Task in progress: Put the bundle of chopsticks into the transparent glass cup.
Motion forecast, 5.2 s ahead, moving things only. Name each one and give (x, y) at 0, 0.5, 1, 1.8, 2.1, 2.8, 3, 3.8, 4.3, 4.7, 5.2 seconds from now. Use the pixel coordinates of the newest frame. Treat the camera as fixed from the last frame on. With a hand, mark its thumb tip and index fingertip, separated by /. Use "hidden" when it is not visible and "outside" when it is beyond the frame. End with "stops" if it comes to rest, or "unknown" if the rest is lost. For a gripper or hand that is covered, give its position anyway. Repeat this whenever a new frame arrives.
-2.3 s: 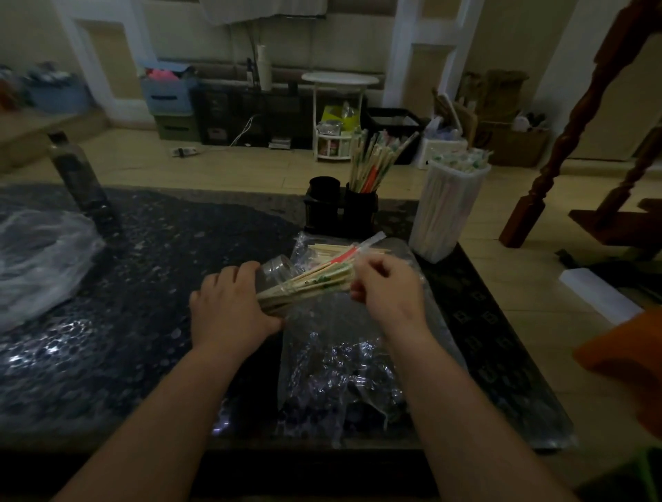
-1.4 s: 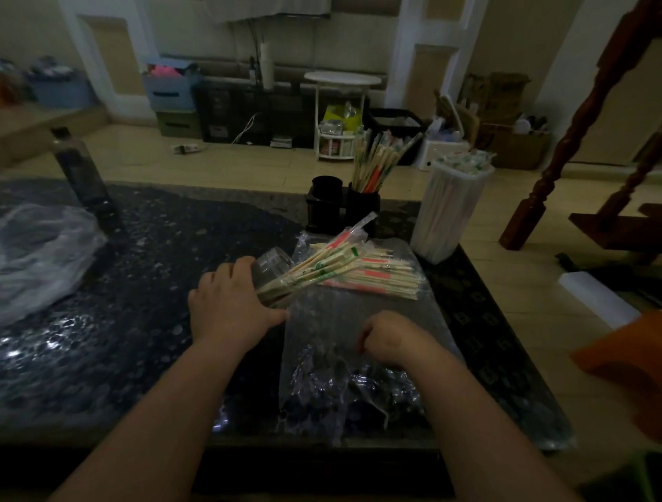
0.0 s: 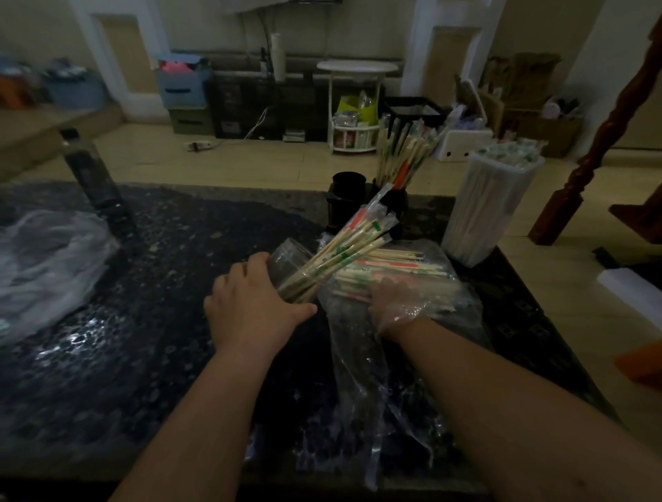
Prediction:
transparent glass cup: (290, 271) (291, 273) (291, 275) (298, 284) (296, 291) (292, 296) (289, 296) (300, 302) (304, 301) (301, 299) (296, 295)
clear plastic bag of chopsticks: hidden hidden (394, 330) (409, 337) (415, 346) (405, 366) (405, 366) (405, 366) (405, 366) (405, 366) (401, 353)
bundle of wrapped chopsticks: hidden hidden (394, 320) (423, 370) (449, 386) (423, 320) (453, 285) (442, 278) (360, 299) (345, 296) hidden
left hand: (317, 303)/(265, 255) (320, 304)/(268, 256) (321, 306)/(270, 257) (328, 323)/(276, 265) (321, 331)/(272, 269) (317, 333)/(274, 280) (314, 329)/(269, 277) (316, 335)/(285, 264) (317, 334)/(289, 262) (317, 331)/(285, 264) (319, 331)/(273, 265)

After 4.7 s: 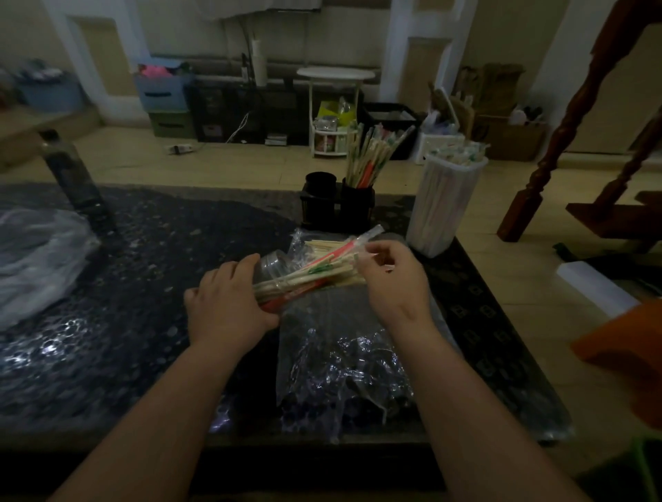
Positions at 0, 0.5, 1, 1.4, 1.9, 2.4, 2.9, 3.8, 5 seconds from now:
transparent glass cup: (269, 281) (265, 278) (261, 271) (259, 267) (259, 269) (261, 270) (262, 270) (262, 272) (263, 263)
clear plastic bag of chopsticks: (352, 327) (355, 323) (355, 308) (357, 291) (355, 313) (357, 309) (367, 281) (365, 305) hidden
left hand: (284, 309)/(254, 250) (286, 308)/(244, 251) (283, 301)/(238, 248) (281, 299)/(236, 245) (280, 300)/(235, 246) (283, 302)/(240, 247) (285, 302)/(240, 248) (286, 304)/(243, 249) (287, 292)/(242, 244)
right hand: (361, 249)/(362, 248) (352, 354)/(350, 358) (343, 361)/(332, 315) (342, 316)/(349, 267) (359, 342)/(368, 324) (329, 360)/(332, 358) (340, 312)/(361, 284) (370, 313)/(380, 290) unknown

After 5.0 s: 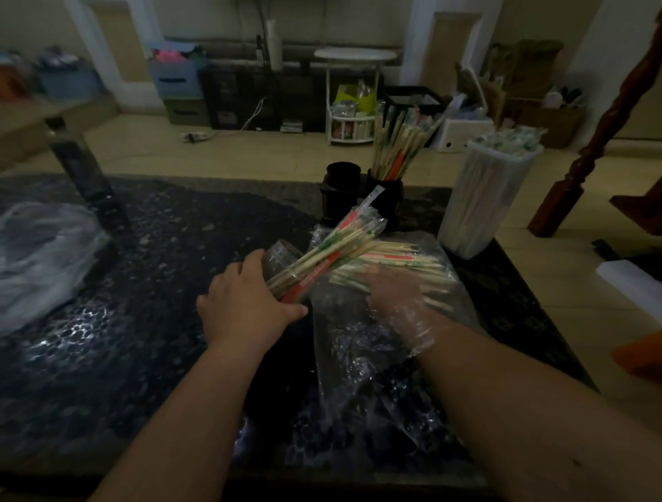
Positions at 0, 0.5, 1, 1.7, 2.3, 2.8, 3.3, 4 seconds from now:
transparent glass cup: (282, 270) (279, 270) (281, 271) (284, 273) (284, 277) (280, 288) (278, 292) (282, 295)
clear plastic bag of chopsticks: hidden (387, 319) (388, 321) (391, 325) (398, 330) (404, 335) (398, 362) (398, 362)
bundle of wrapped chopsticks: hidden (393, 305) (398, 321) (399, 330) (420, 373) (454, 380) (462, 336) (460, 272)
left hand: (309, 304)/(258, 248) (307, 305)/(256, 248) (308, 307)/(257, 247) (311, 310)/(261, 250) (312, 318)/(262, 250) (306, 330)/(258, 263) (303, 330)/(257, 266) (301, 334)/(264, 266)

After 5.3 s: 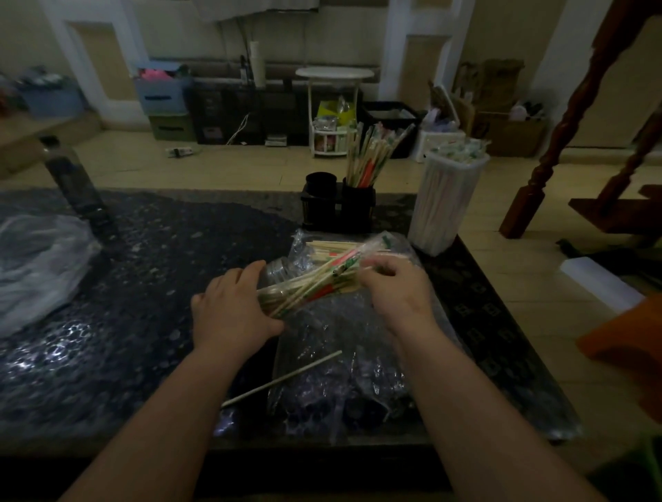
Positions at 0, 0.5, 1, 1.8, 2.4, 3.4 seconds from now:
transparent glass cup: (271, 289) (255, 280) (252, 278) (262, 280) stops
clear plastic bag of chopsticks: (354, 326) (354, 326) (361, 324) (362, 322) (367, 316) (367, 311)
bundle of wrapped chopsticks: (323, 275) (301, 263) hidden hidden hidden hidden
single wooden chopstick: (281, 379) (272, 460) hidden hidden hidden hidden
left hand: (288, 318)/(260, 256) (276, 314)/(234, 259) (274, 311)/(231, 257) (284, 312)/(241, 257) (288, 313)/(246, 259) (290, 314)/(247, 259)
right hand: (359, 266)/(359, 261) (299, 460)/(298, 430) (324, 395)/(308, 389) (408, 365)/(409, 360) (388, 373)/(390, 357) (381, 346)/(365, 333)

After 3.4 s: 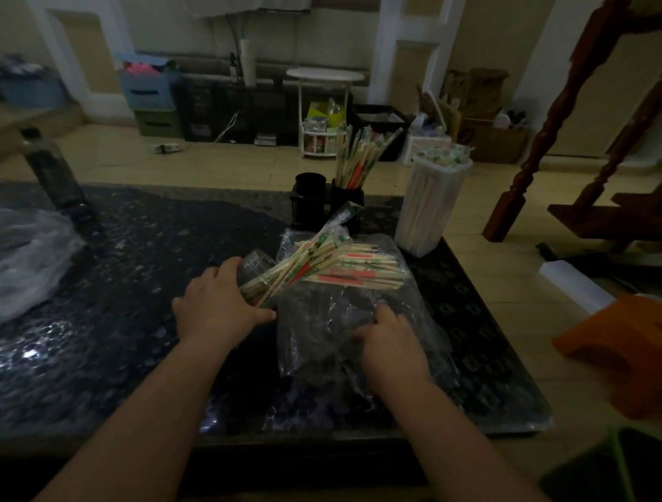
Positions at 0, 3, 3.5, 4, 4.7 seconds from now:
transparent glass cup: (255, 278) (263, 266) (259, 272) (245, 277) (248, 282)
clear plastic bag of chopsticks: (354, 308) (361, 297) (362, 306) (355, 303) (340, 324)
bundle of wrapped chopsticks: hidden (364, 311) (365, 337) (371, 330) (348, 288)
left hand: (279, 311)/(236, 257) (288, 296)/(244, 248) (284, 303)/(240, 249) (270, 310)/(227, 254) (266, 316)/(231, 264)
right hand: (367, 343)/(351, 331) (331, 311)/(330, 294) (331, 327)/(325, 312) (319, 328)/(334, 328) (315, 268)/(335, 273)

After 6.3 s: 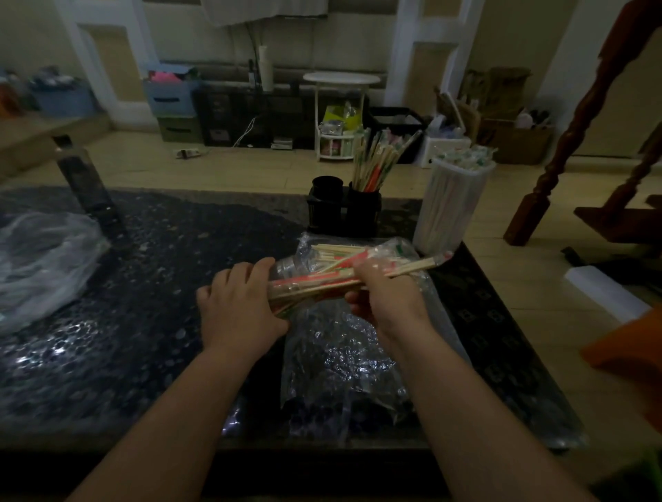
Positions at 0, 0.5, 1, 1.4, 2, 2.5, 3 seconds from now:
clear plastic bag of chopsticks: (357, 329) (357, 329) (357, 329) (357, 329) (372, 319) (377, 314) (382, 298)
bundle of wrapped chopsticks: (354, 277) (330, 278) (316, 281) (306, 270) (310, 272) stops
left hand: (291, 314)/(268, 252) (290, 316)/(268, 255) (290, 315)/(266, 254) (290, 314)/(250, 259) (295, 315)/(255, 259) stops
right hand: (354, 263)/(349, 273) (379, 258)/(412, 244) (360, 265)/(360, 243) (357, 328)/(358, 326) (342, 356)/(340, 330) (349, 322)/(368, 348) (343, 325)/(343, 326)

